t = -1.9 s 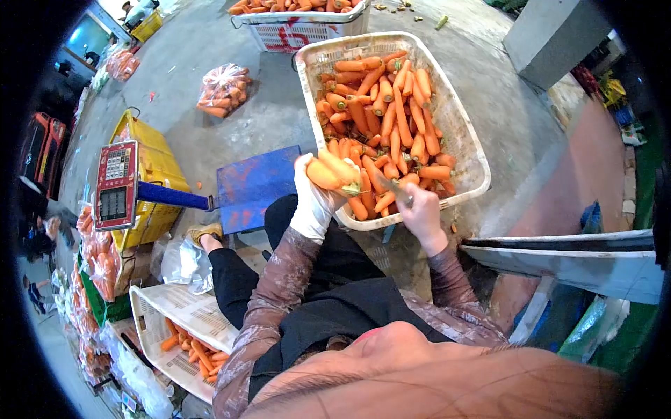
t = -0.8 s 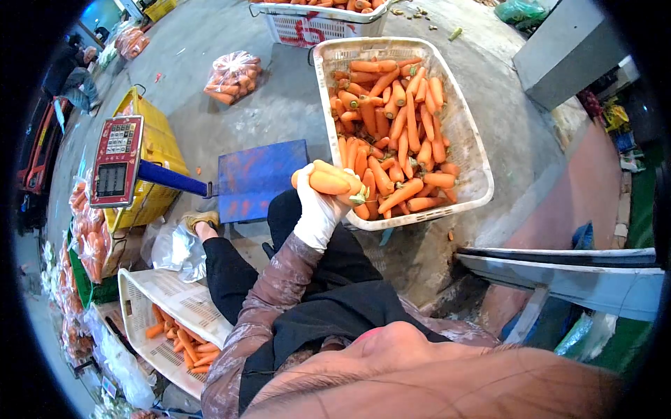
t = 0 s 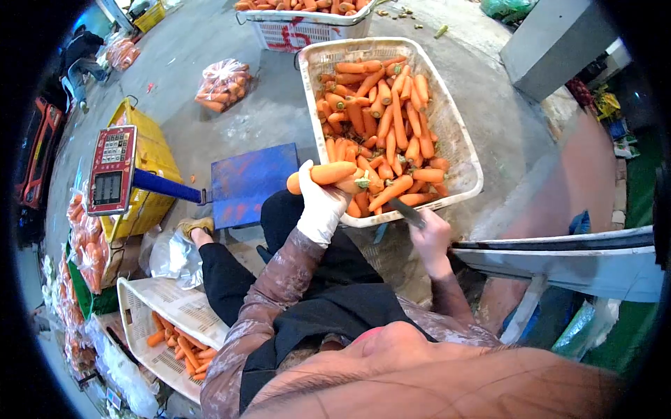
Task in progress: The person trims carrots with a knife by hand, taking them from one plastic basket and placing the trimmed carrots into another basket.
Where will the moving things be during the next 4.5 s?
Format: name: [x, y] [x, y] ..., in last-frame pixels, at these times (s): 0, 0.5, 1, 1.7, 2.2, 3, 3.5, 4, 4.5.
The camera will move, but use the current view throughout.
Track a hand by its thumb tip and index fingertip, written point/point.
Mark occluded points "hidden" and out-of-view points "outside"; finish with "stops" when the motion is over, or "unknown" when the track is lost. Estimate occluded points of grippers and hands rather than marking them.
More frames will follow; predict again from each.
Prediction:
small knife: [409, 214] [368, 192] [424, 135] [437, 95] [441, 125] [446, 224] [394, 197] hidden hidden
bunch of carrots: [328, 177] [325, 173] [206, 214] hidden hidden hidden hidden hidden hidden
large carrot: hidden hidden hidden hidden [414, 106] [371, 222] [224, 319] hidden hidden
left hand: [309, 159]/[337, 159] [309, 158]/[335, 158] [216, 211]/[203, 200] [163, 164]/[168, 159] [222, 176]/[228, 174] [378, 235]/[391, 208] [229, 314]/[230, 315] [253, 266]/[258, 270] [266, 290]/[270, 293]
right hand: [413, 216]/[421, 221] [377, 194]/[383, 198] [418, 143]/[429, 144] [418, 96]/[430, 91] [421, 106]/[422, 109] [412, 228]/[415, 216] [400, 199]/[402, 197] [369, 217]/[374, 210] [368, 211]/[374, 207]

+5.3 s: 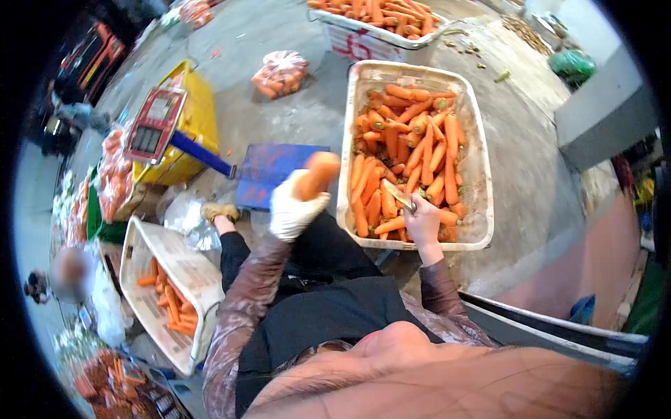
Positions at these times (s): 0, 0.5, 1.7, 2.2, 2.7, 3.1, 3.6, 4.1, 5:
small knife: [399, 196] [430, 191] [436, 159] [423, 168] [422, 170] [423, 175] [407, 179] [407, 185] [410, 181]
large carrot: [316, 176] [374, 179] hidden hidden hidden hidden hidden hidden hidden
bunch of long carrots: hidden hidden [407, 161] [367, 161] [375, 157] [391, 163] [383, 162] stops
left hand: [321, 190]/[312, 176] [376, 151]/[387, 165] [405, 153]/[418, 163] [377, 148]/[375, 151] [384, 149]/[387, 150] [387, 156]/[399, 156] [384, 149]/[397, 153] stops
right hand: [403, 200]/[407, 203] [427, 191]/[432, 196] [411, 170]/[414, 167] [413, 180]/[430, 179] [417, 183]/[434, 178] [405, 187]/[408, 178] [413, 184]/[421, 187] [417, 192]/[423, 195] [421, 185]/[425, 188]

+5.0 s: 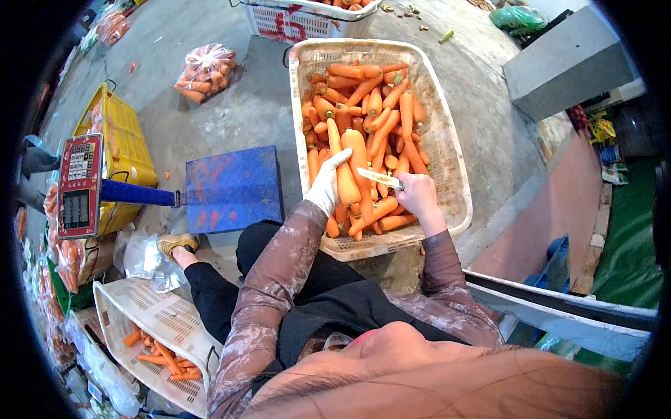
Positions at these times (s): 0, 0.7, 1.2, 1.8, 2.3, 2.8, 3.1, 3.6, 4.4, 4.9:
small knife: [383, 179] [379, 180] [390, 157] [395, 152] [400, 148] [368, 175] [368, 175] [363, 96] [383, 125] [380, 154]
bunch of long carrots: [350, 168] [347, 168] [354, 156] [196, 263] hidden hidden hidden hidden hidden hidden
bunch of thick carrots: hidden hidden [407, 113] [408, 111] [378, 129] [340, 179] [343, 186] [314, 162] [303, 161] [327, 160]
left hand: [350, 149]/[363, 151] [345, 148]/[352, 149] [371, 170]/[366, 150] [172, 250]/[181, 228] [197, 194]/[204, 177] [339, 195]/[335, 176] [344, 200]/[341, 179] [333, 172]/[328, 163] [301, 153]/[320, 149] [313, 168]/[337, 149]
right hand: [396, 183]/[401, 184] [384, 182]/[386, 185] [409, 166]/[412, 167] [401, 126]/[412, 131] [378, 161]/[378, 159] [377, 180]/[385, 185] [370, 179]/[375, 180] [368, 116]/[378, 100] [372, 138]/[392, 138] [354, 173]/[355, 161]

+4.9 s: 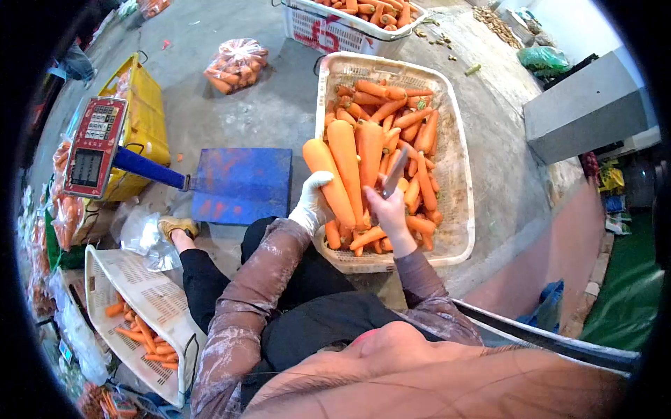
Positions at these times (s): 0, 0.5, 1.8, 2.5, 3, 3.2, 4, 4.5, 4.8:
small knife: [394, 174] [399, 179] hidden hidden [409, 215] [406, 205] [403, 187] [396, 195] [396, 192]
bunch of thick carrots: [344, 170] [362, 200] hidden hidden hidden hidden hidden hidden hidden
pair of carrots: hidden hidden hidden [427, 186] [390, 216] [383, 217] [368, 197] [369, 185] [378, 189]
left hand: [329, 175]/[355, 162] [354, 230]/[364, 193] [118, 286]/[114, 279] [369, 206]/[369, 207] [368, 207]/[391, 182] [370, 223]/[387, 195] [372, 219]/[384, 206] [372, 202]/[355, 167] [376, 204]/[365, 171]
right hand: [367, 187]/[369, 176] [409, 188]/[418, 195] [413, 194]/[437, 195] [410, 196]/[417, 199] [407, 224]/[405, 229] [408, 218]/[402, 227] [383, 210]/[378, 226] [404, 208]/[411, 213] [432, 200]/[436, 203]

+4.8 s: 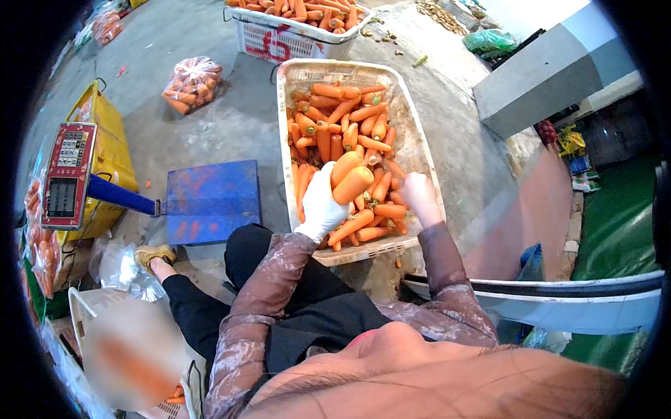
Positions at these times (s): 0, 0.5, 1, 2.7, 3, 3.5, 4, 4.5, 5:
small knife: [366, 179] [367, 174] [370, 172] hidden hidden [330, 118] [326, 121] [321, 120] [336, 135]
pair of carrots: [349, 179] [334, 185] [335, 189] hidden hidden hidden hidden hidden hidden
left hand: [349, 194]/[334, 164] [338, 206]/[344, 187] [340, 209]/[341, 187] [144, 302]/[145, 296] [253, 207]/[263, 197] [301, 199]/[306, 194] [304, 196]/[307, 197] [305, 200]/[310, 203] [312, 200]/[315, 204]
right hand: [400, 183]/[404, 186] [383, 178]/[389, 182] [388, 176]/[391, 176] [357, 169]/[358, 165] [359, 168]/[361, 169] [311, 134]/[316, 131] [305, 135]/[311, 126] [305, 124]/[304, 128] [311, 133]/[309, 137]

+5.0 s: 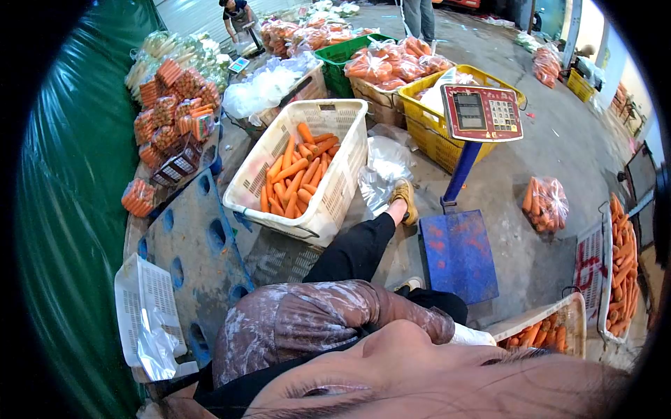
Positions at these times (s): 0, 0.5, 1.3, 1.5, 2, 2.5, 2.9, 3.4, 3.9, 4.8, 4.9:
small knife: [527, 364] [515, 381] [512, 385] [511, 387] [509, 391] [503, 381] [512, 386] [504, 393] [501, 401] [507, 392] [493, 399]
pair of carrots: hidden [516, 353] [508, 378] [504, 386] [508, 358] [518, 339] [526, 339] [520, 357] [515, 362] [501, 381] [506, 376]
left hand: [492, 364]/[488, 366] [488, 360]/[485, 361] [474, 377]/[486, 380] [492, 385]/[506, 376] [525, 349]/[518, 369] [521, 355]/[528, 330] [508, 363]/[521, 343] [502, 372]/[516, 361] [490, 378]/[507, 367] [478, 387]/[498, 380] [483, 387]/[507, 378]
right hand: [526, 341]/[522, 340] [504, 374]/[506, 372] [468, 402]/[478, 398] [469, 404]/[481, 401] [485, 382]/[504, 378] [480, 383]/[485, 381] [498, 396]/[500, 400] [498, 406]/[495, 410] [492, 403]/[490, 407] [504, 400]/[499, 404] [485, 406]/[483, 411]

